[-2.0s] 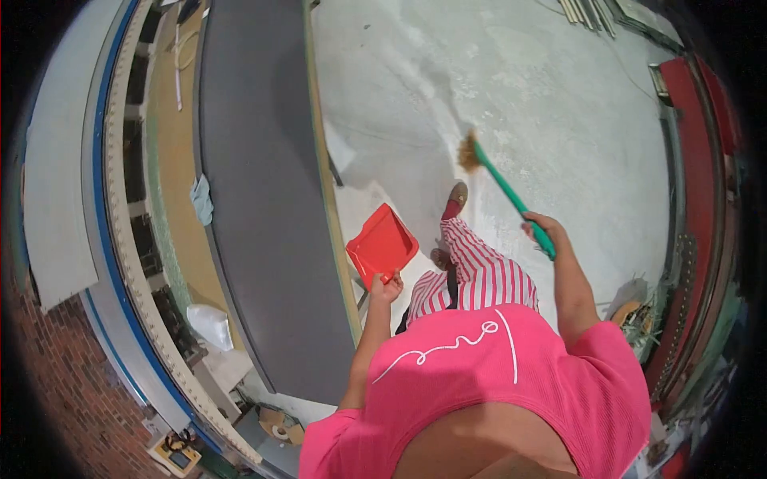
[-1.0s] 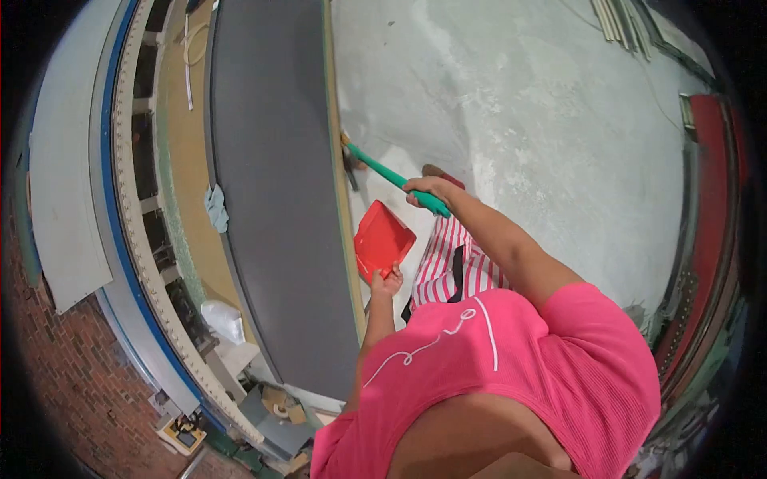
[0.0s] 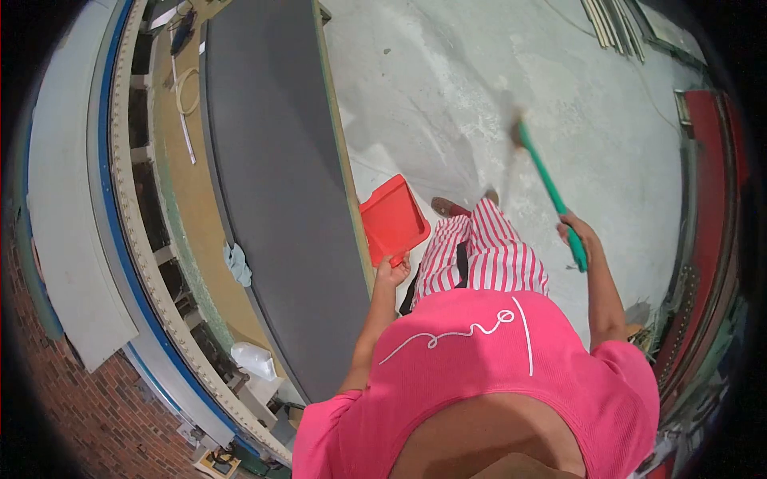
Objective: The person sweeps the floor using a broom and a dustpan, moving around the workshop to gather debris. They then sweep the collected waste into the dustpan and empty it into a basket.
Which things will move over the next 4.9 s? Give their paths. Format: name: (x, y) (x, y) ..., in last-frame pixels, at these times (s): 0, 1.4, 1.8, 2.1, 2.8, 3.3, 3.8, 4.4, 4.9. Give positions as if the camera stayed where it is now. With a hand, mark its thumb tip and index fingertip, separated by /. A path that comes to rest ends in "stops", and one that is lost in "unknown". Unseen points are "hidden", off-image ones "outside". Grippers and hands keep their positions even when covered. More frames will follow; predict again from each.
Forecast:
green-handled broom: (548, 186) (591, 98) (473, 45) (400, 36) (553, 18) outside outside outside outside
red plastic dustpan: (393, 220) (400, 133) (397, 139) (375, 105) (356, 61) (358, 60) (356, 29) outside outside
left hand: (393, 255)/(403, 250) (408, 165)/(419, 160) (399, 162)/(411, 156) (382, 133)/(393, 128) (360, 81)/(372, 78) (361, 76)/(371, 74) (358, 43)/(368, 43) outside outside
right hand: (563, 217)/(560, 212) (596, 112)/(599, 119) (500, 60)/(492, 59) (419, 40)/(420, 42) (555, 23)/(558, 29) outside outside outside outside

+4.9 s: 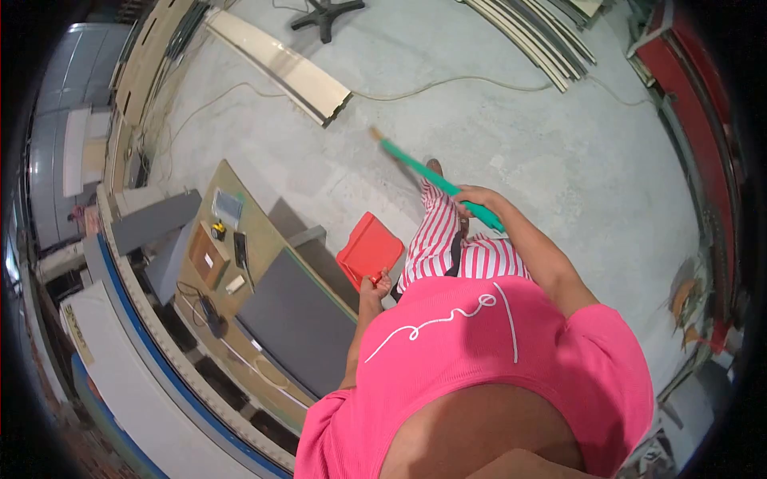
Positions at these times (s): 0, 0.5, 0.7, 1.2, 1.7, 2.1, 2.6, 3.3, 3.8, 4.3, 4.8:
green-handled broom: (434, 178) (465, 96) (521, 81) (477, 40) (516, 4) (627, 21) (672, 62) (705, 103) (703, 139) (682, 103) hidden
red plastic dustpan: (369, 250) (337, 147) (338, 99) (349, 54) (387, 11) outside outside outside outside hidden hidden
left hand: (370, 275)/(381, 269) (334, 172)/(347, 170) (330, 126)/(343, 125) (336, 78)/(350, 79) (379, 25)/(391, 28) outside outside outside outside unknown
right hand: (454, 200)/(450, 195) (484, 114)/(484, 119) (529, 100)/(529, 107) (488, 61)/(489, 62) (535, 15)/(534, 23) (639, 33)/(639, 39) (679, 76)/(675, 83) (708, 115)/(705, 120) (695, 121)/(694, 126) (681, 95)/(678, 98) unknown

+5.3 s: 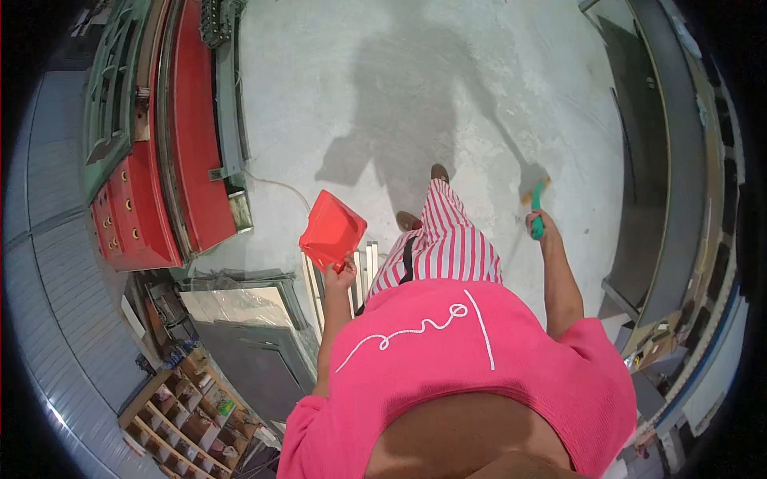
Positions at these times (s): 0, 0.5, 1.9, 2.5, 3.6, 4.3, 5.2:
green-handled broom: (536, 206) (448, 117) (424, 36) (462, 1) (368, 4) (397, 10) outside
red plastic dustpan: (332, 230) (332, 206) (331, 105) (305, 108) (431, 125) (483, 152) (454, 127)
left hand: (333, 261)/(343, 255) (337, 236)/(348, 230) (331, 130)/(346, 128) (318, 123)/(329, 118) (464, 130)/(458, 119) (508, 144)/(499, 135) (484, 124)/(475, 115)
right hand: (534, 207)/(535, 214) (444, 127)/(450, 131) (428, 49)/(434, 50) (461, 9)/(464, 12) outside outside outside

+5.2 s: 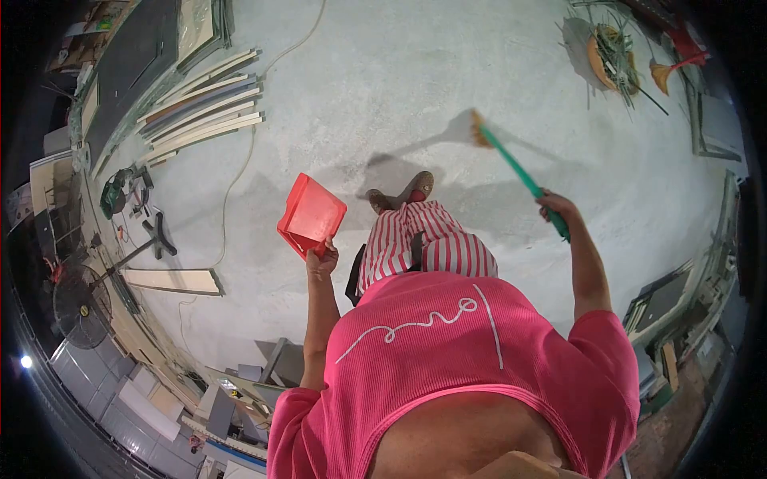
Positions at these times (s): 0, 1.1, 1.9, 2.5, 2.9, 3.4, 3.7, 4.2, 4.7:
green-handled broom: (520, 174) (362, 149) (315, 153) (302, 128) (391, 82) (241, 131) (230, 125) (324, 30) (246, 38)
red plastic dustpan: (312, 216) (273, 233) (255, 221) (279, 259) (244, 215) (257, 217) (247, 210) (208, 140) (223, 155)
left hand: (315, 244)/(326, 235) (285, 253)/(291, 242) (265, 244)/(272, 232) (285, 267)/(291, 260) (259, 235)/(264, 225) (267, 235)/(272, 223) (258, 225)/(263, 214) (220, 163)/(226, 152) (231, 170)/(237, 160)
right hand: (539, 200)/(537, 194) (386, 153)/(387, 153) (348, 159)/(345, 154) (321, 126)/(327, 129) (406, 95)/(412, 97) (257, 126)/(264, 122) (238, 123)/(244, 123) (344, 28)/(351, 34) (263, 35)/(272, 36)

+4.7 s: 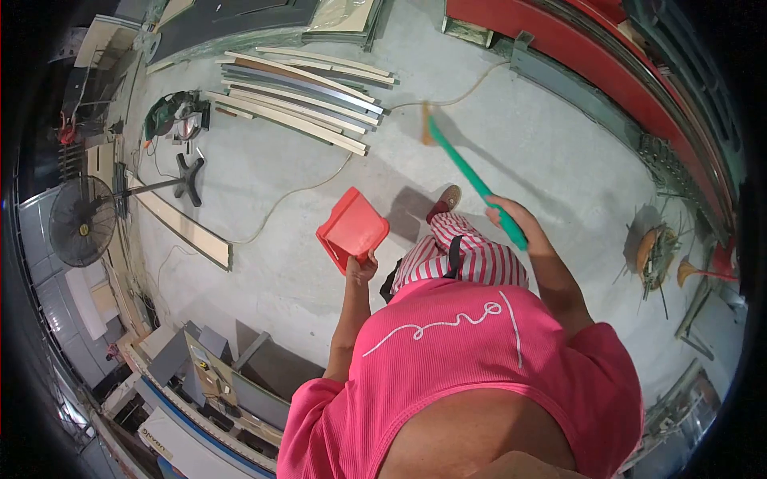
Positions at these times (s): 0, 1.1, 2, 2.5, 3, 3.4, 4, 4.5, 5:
green-handled broom: (472, 177) (561, 221) (560, 147) (575, 138) (556, 84) (624, 141) (646, 193) (608, 159) (642, 219)
red plastic dustpan: (352, 230) (373, 179) (419, 62) (400, 69) (454, 47) (506, 65) (540, 71) (542, 70) (543, 79)
left hand: (355, 252)/(367, 246) (368, 208)/(379, 205) (404, 87)/(418, 90) (391, 82)/(401, 88) (442, 67)/(446, 72) (497, 75)/(501, 81) (523, 80)/(534, 91) (525, 76)/(532, 87) (528, 84)/(537, 95)
right hand: (493, 199)/(500, 210) (564, 240)/(563, 245) (574, 174)/(571, 183) (578, 160)/(576, 165) (565, 98)/(564, 105) (630, 162)/(627, 165) (645, 212)/(641, 211) (615, 182)/(607, 178) (642, 235)/(640, 235)

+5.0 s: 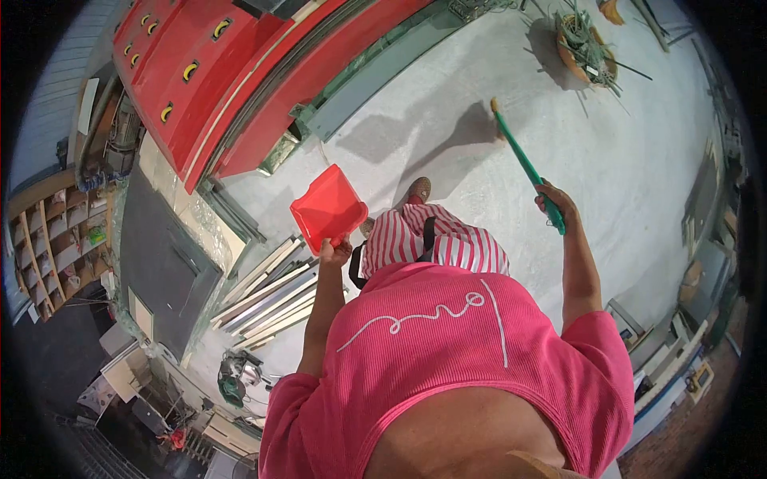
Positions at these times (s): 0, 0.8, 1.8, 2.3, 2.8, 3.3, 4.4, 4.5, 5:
green-handled broom: (526, 165) (466, 162) (459, 108) (548, 77) (544, 65) (561, 85) (576, 60) (580, 65) (595, 49)
red plastic dustpan: (328, 210) (329, 201) (358, 122) (386, 61) (405, 51) (414, 39) (459, 20) (461, 20) (497, 9)
left hand: (329, 234)/(341, 231) (329, 230)/(342, 227) (356, 150)/(370, 147) (376, 84)/(390, 87) (390, 70)/(403, 76) (402, 60)/(411, 67) (441, 31)/(450, 40) (442, 30)/(451, 39) (478, 9)/(483, 20)
right hand: (540, 187)/(539, 180) (489, 180)/(481, 175) (480, 117)/(472, 117) (565, 95)/(564, 98) (554, 85)/(550, 82) (568, 103)/(569, 109) (583, 74)/(580, 77) (588, 79)/(585, 82) (601, 59)/(595, 61)

